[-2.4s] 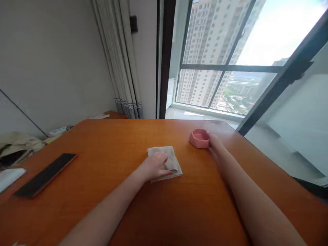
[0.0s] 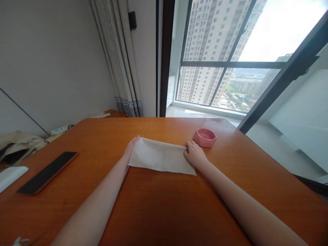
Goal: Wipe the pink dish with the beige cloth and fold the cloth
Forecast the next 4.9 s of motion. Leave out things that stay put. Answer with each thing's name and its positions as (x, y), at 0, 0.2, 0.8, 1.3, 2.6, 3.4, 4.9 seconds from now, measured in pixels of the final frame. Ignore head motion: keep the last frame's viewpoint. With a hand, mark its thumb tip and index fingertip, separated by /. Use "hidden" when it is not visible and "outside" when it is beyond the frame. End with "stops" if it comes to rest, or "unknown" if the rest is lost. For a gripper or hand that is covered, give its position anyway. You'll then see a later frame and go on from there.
beige cloth: (161, 156) (161, 156) (160, 154) (159, 153) (161, 154) hidden (221, 163)
left hand: (140, 135)/(142, 142) (143, 137)/(144, 137) (145, 144)/(142, 136) (142, 149)/(138, 140) (162, 155)/(167, 149) (156, 148)/(159, 146) (167, 163)/(164, 165)
right hand: (187, 151)/(186, 148) (183, 150)/(180, 143) (177, 151)/(177, 145) (178, 150)/(179, 149) (172, 156)/(168, 146) unknown

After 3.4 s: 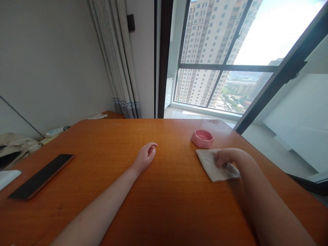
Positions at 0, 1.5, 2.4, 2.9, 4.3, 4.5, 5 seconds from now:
pink dish: (202, 139) (202, 139) (201, 137) (173, 141) (107, 139) stops
beige cloth: hidden (219, 163) (219, 163) (219, 163) (218, 164) (204, 168) (166, 168)
left hand: (155, 150)/(158, 147) (165, 164)/(163, 167) (167, 161)/(167, 162) (166, 160)/(169, 146) (119, 141)/(114, 140) (138, 141)/(138, 135) (173, 179)/(177, 160)

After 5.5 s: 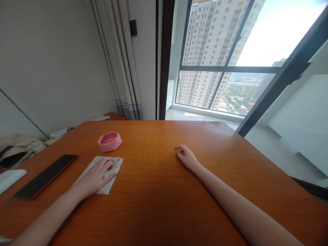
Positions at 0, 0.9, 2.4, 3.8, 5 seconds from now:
pink dish: (110, 141) (110, 141) (110, 141) (110, 141) (120, 137)
beige cloth: (100, 174) (93, 175) stops
left hand: (116, 173)/(113, 173) (170, 160)/(174, 155) (171, 159)/(168, 156) (171, 160)/(170, 161) (125, 142)/(125, 142)
right hand: (179, 154)/(175, 150) (168, 161)/(164, 161) (167, 161)/(170, 163) (166, 161)/(166, 161) (170, 155)/(167, 151)

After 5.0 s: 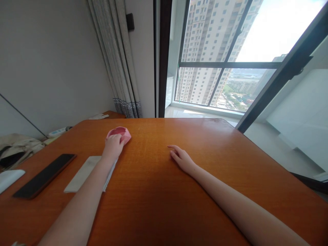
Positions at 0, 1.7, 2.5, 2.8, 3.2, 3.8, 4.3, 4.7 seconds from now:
pink dish: (119, 135) (159, 147) (159, 147) (159, 147) (158, 146) (156, 144) (155, 142) (154, 143)
beige cloth: (91, 174) (91, 174) (112, 169) (161, 159) (182, 146) (162, 150) stops
left hand: (125, 140)/(124, 140) (118, 147)/(120, 139) (116, 157)/(112, 147) (153, 145)/(150, 135) (150, 143)/(146, 137) (152, 144)/(153, 140) (154, 145)/(149, 137) (148, 144)/(148, 134)
right hand: (171, 152)/(167, 148) (173, 149)/(169, 148) (173, 151)/(172, 145) (179, 148)/(164, 147) (183, 143)/(179, 138) (162, 157)/(158, 151) (160, 153)/(158, 155) (159, 153)/(158, 155)

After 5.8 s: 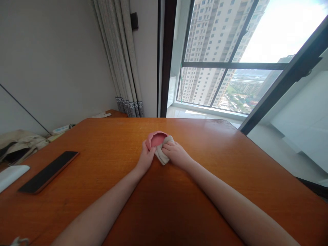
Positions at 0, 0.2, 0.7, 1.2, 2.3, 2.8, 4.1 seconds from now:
left hand: (155, 146)/(153, 142) (153, 147)/(153, 140) (158, 148)/(146, 134) (154, 144)/(145, 133) (156, 148)/(149, 131) (156, 147)/(150, 135) (156, 146)/(148, 136)

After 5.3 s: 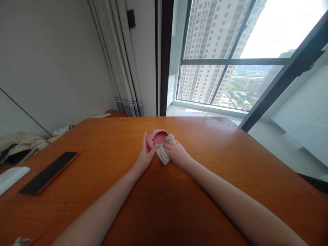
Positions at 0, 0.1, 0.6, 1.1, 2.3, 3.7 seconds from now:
left hand: (156, 145)/(147, 133) (157, 146)/(146, 133) (156, 145)/(145, 131) (153, 143)/(146, 132) (156, 145)/(153, 139) (153, 143)/(153, 140)
right hand: (163, 151)/(164, 154) (163, 152)/(163, 153) (164, 151)/(165, 153) (164, 151)/(165, 153) (164, 152)/(163, 153) (163, 151)/(158, 148)

